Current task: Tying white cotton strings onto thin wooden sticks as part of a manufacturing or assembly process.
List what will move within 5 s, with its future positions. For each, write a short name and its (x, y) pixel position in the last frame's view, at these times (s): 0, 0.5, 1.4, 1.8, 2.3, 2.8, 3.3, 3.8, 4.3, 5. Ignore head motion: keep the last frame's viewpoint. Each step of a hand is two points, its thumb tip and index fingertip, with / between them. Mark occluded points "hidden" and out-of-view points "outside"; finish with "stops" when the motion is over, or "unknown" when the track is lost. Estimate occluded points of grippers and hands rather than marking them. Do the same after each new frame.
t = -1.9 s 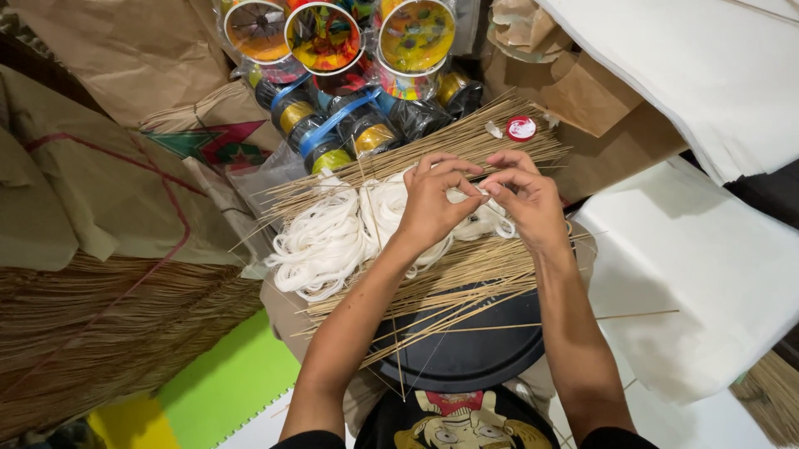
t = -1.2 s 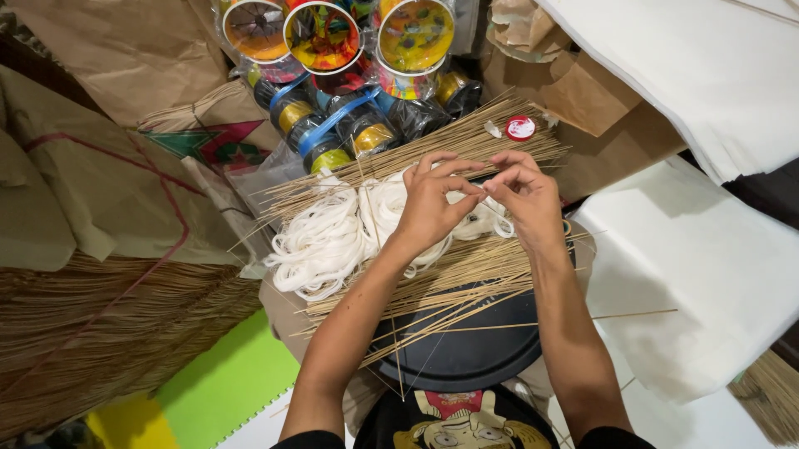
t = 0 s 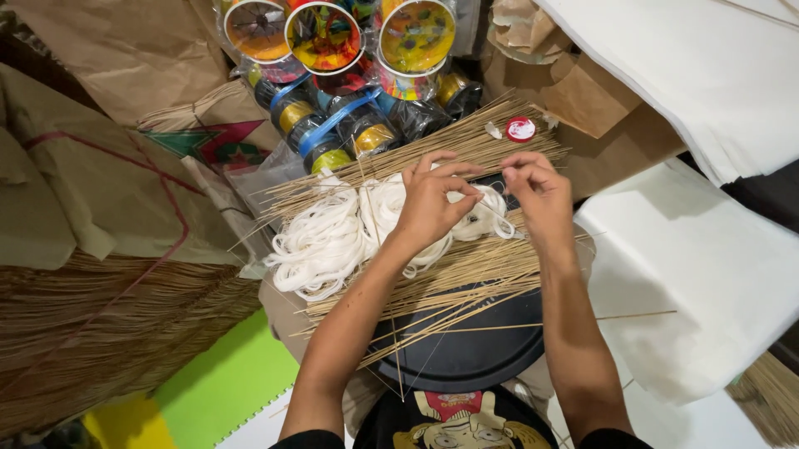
thin white cotton string: (492, 186) (489, 184) (482, 191) (479, 190) (481, 187) (477, 188) (477, 189) (476, 190) (476, 192) (477, 198)
right hand: (503, 172)/(505, 188) (500, 175)/(507, 184) (487, 194)/(484, 185) (488, 193)/(483, 188) (489, 189)/(483, 188) (480, 187)/(479, 185) (478, 187)/(484, 181) (479, 190)/(490, 174) (476, 196)/(488, 166) (474, 199)/(480, 171)

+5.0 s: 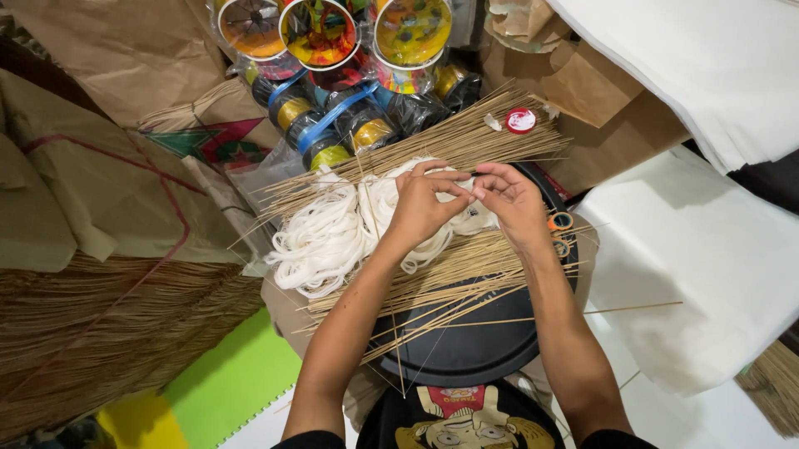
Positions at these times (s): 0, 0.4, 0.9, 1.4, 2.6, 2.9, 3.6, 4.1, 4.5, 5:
left hand: (467, 201)/(469, 200) (467, 193)/(472, 187) (472, 192)/(475, 190) (471, 185)/(472, 191) (469, 189)/(469, 194) (469, 192)/(470, 195) (469, 192)/(473, 187) (470, 195)/(472, 191) stops

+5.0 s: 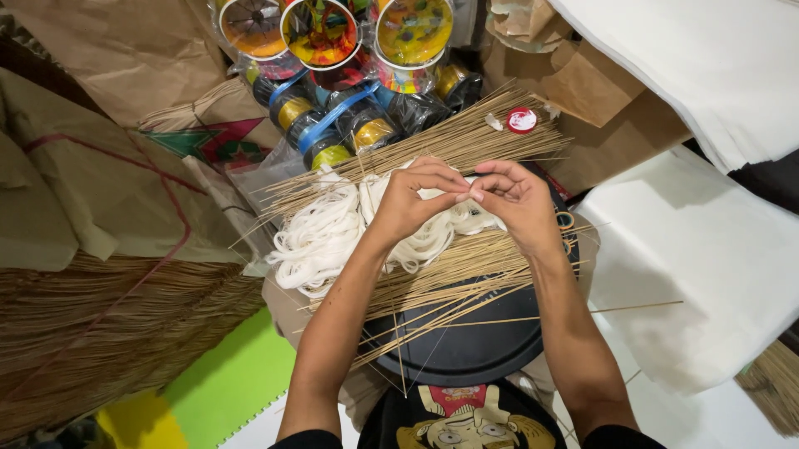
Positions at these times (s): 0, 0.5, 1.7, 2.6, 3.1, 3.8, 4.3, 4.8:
left hand: (468, 199)/(469, 192) (468, 199)/(468, 191) (472, 209)/(473, 188) (474, 192)/(477, 187) (468, 196)/(473, 195) (464, 193)/(467, 188) (474, 209)/(471, 165) (467, 196)/(467, 192)
right hand: (468, 198)/(476, 165) (468, 200)/(476, 168) (469, 197)/(477, 165) (486, 185)/(483, 170) (483, 189)/(477, 174) (475, 187)/(479, 186) stops

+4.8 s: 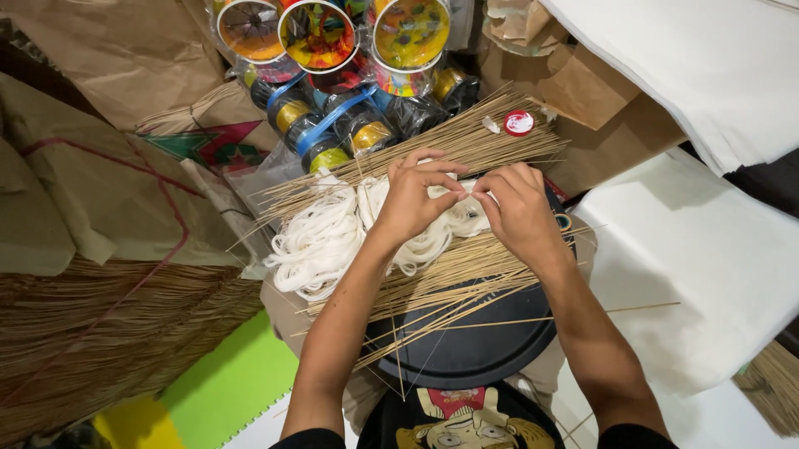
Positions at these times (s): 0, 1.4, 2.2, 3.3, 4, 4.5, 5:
right hand: (474, 194)/(477, 191) (474, 191)/(471, 177) (477, 195)/(473, 181) (470, 184)/(470, 183) (473, 186)/(486, 168) stops

